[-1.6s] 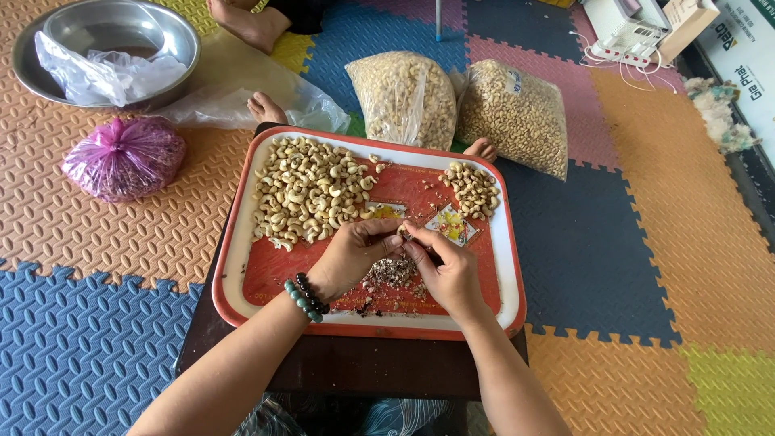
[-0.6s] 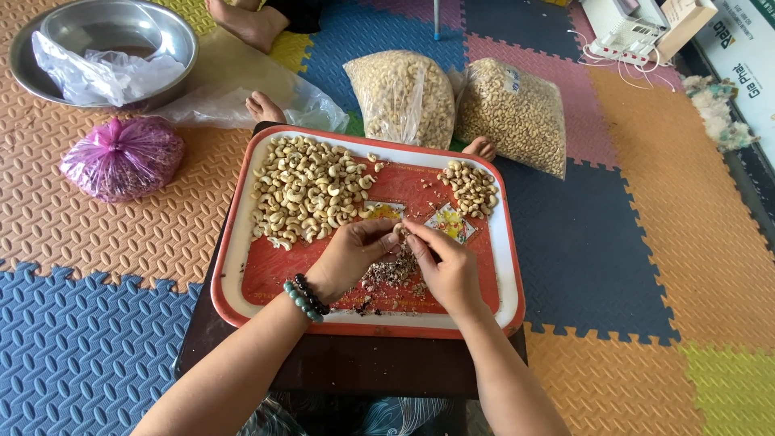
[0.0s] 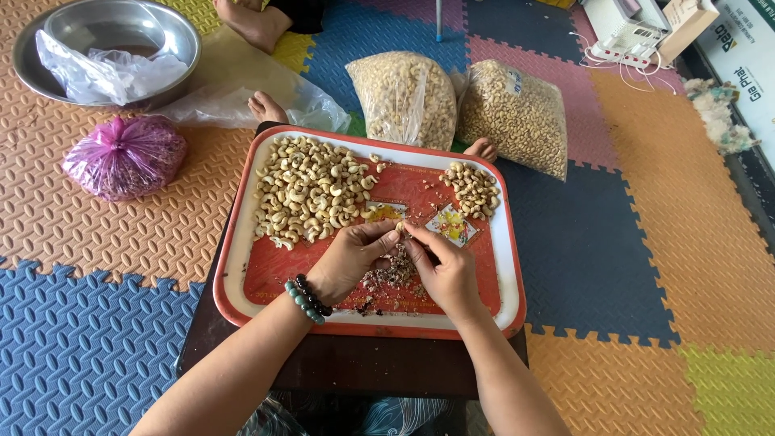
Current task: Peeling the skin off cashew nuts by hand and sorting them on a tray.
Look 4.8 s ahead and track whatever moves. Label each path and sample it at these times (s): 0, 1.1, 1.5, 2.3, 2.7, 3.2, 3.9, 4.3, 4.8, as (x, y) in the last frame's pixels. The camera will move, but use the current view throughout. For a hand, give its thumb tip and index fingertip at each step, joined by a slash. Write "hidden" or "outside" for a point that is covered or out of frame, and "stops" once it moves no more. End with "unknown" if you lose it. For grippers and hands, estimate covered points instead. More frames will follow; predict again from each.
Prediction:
small black-handled peeling knife: (426, 248) (428, 248) (435, 257) (428, 257) (425, 249) (433, 246) (435, 260) (491, 257) (504, 254)
left hand: (395, 237)/(397, 223) (396, 237)/(395, 225) (397, 238)/(393, 227) (395, 237)/(396, 222) (391, 236)/(396, 219) (387, 231)/(398, 216) (357, 201)/(351, 187) (415, 189)/(418, 187) (427, 179)/(434, 176)
right hand: (408, 239)/(405, 223) (409, 240)/(404, 226) (412, 240)/(400, 225) (408, 245)/(399, 229) (410, 241)/(402, 228) (418, 234)/(409, 221) (414, 250)/(406, 240) (467, 225)/(464, 211) (484, 218)/(482, 205)

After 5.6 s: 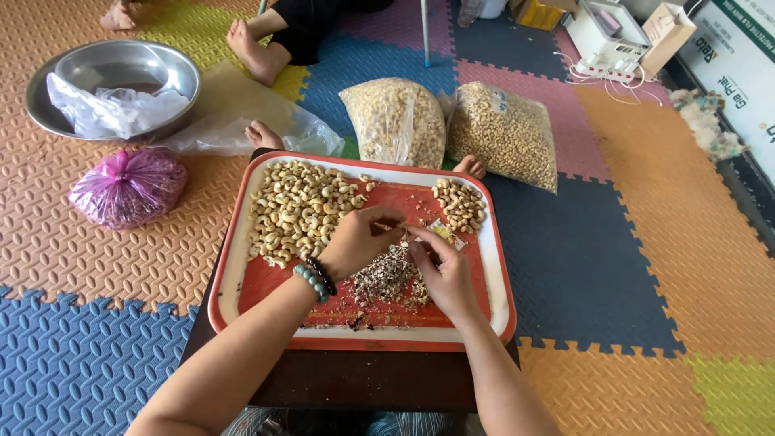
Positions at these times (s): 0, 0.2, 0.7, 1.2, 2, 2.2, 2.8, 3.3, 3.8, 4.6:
left hand: (396, 234)/(400, 219) (390, 229)/(392, 223) (388, 229)/(392, 221) (393, 246)/(397, 227) (393, 242)/(397, 228) (393, 243)/(398, 229) (390, 238)/(395, 224) (390, 243)/(393, 228) (388, 238)/(393, 233) (390, 232)/(389, 225)

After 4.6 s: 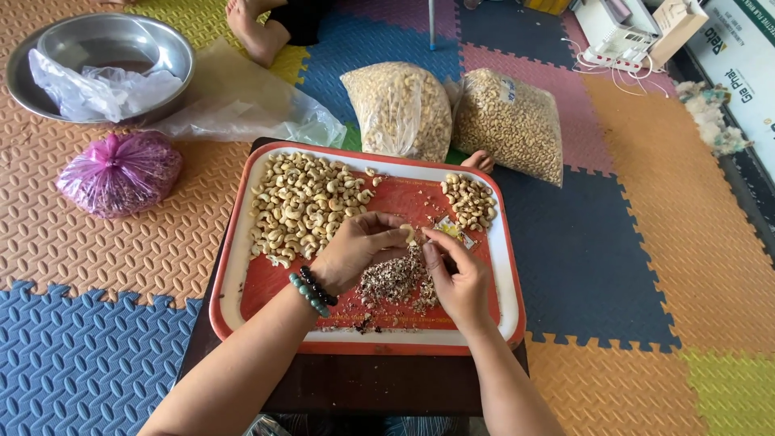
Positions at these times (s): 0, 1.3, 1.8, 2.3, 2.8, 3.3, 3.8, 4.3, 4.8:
left hand: (405, 233)/(402, 225) (408, 248)/(410, 232) (411, 249)/(407, 236) (410, 252)/(406, 233) (409, 254)/(405, 231) (411, 254)/(407, 233) (409, 247)/(410, 229) stops

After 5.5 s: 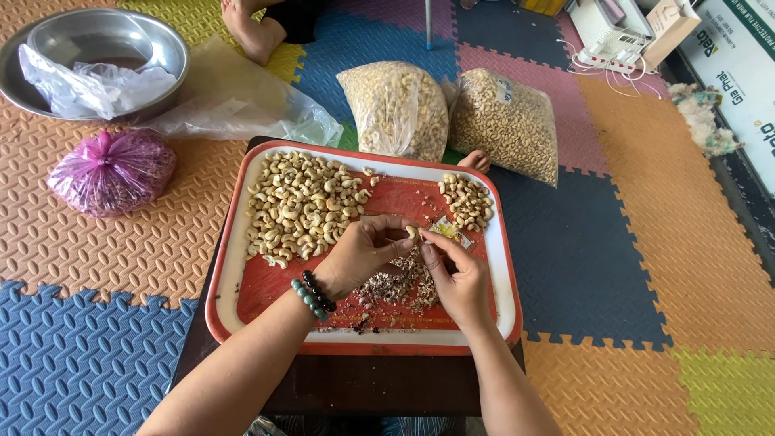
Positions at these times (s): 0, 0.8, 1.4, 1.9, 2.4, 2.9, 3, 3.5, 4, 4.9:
small black-handled peeling knife: (441, 254) (439, 255) (440, 262) (442, 264) (451, 251) (495, 235) (482, 237) (488, 238) (449, 254) (438, 253)
cashew nut: hidden hidden hidden hidden hidden hidden hidden hidden (422, 247) (413, 233)
left hand: (412, 241)/(409, 226) (409, 245)/(412, 228) (410, 251)/(413, 234) (408, 249)/(411, 236) (401, 236)/(411, 228) (344, 189)/(327, 177) (362, 198)/(343, 178) (398, 234)/(400, 230) (415, 254)/(422, 244) (412, 241)/(410, 225)
right hand: (425, 248)/(419, 233) (424, 248)/(417, 234) (421, 251)/(416, 238) (425, 252)/(419, 238) (437, 242)/(431, 229) (486, 228)/(507, 198) (473, 235)/(484, 196) (474, 239)/(488, 205) (420, 254)/(439, 213) (419, 249)/(417, 229)

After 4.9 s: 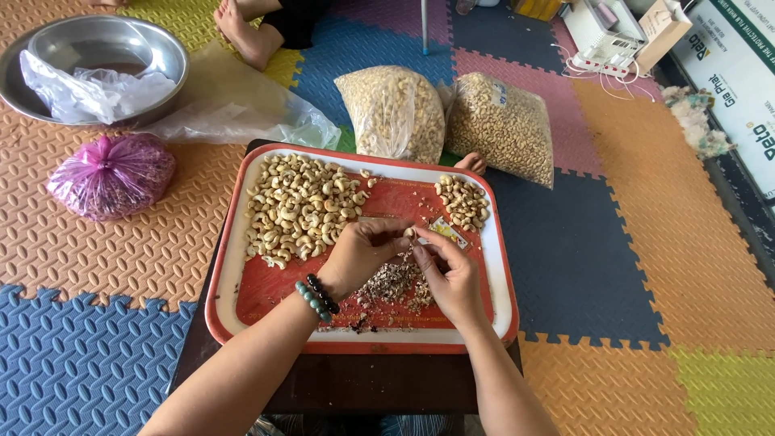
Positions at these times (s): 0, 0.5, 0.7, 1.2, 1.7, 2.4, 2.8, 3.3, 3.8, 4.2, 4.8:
small black-handled peeling knife: (434, 252) (432, 256) (434, 257) (434, 251) (436, 252) (485, 238) (477, 238) (446, 244) (431, 248) stops
cashew nut: hidden hidden hidden hidden hidden hidden (461, 234) (416, 238) (409, 230) stops
left hand: (408, 240)/(406, 225) (410, 249)/(406, 234) (407, 247)/(404, 231) (403, 239)/(406, 227) (404, 234)/(408, 230) (376, 217)/(379, 207) (393, 236)/(399, 226) (404, 245)/(406, 229) stops
right hand: (415, 248)/(413, 228) (415, 248)/(412, 231) (421, 248)/(415, 231) (419, 246)/(416, 229) (419, 243)/(414, 229) (478, 237)/(487, 198) (462, 237)/(472, 204) (417, 244)/(438, 204) (412, 248)/(412, 221) (412, 246)/(410, 229) (418, 243)/(413, 224)

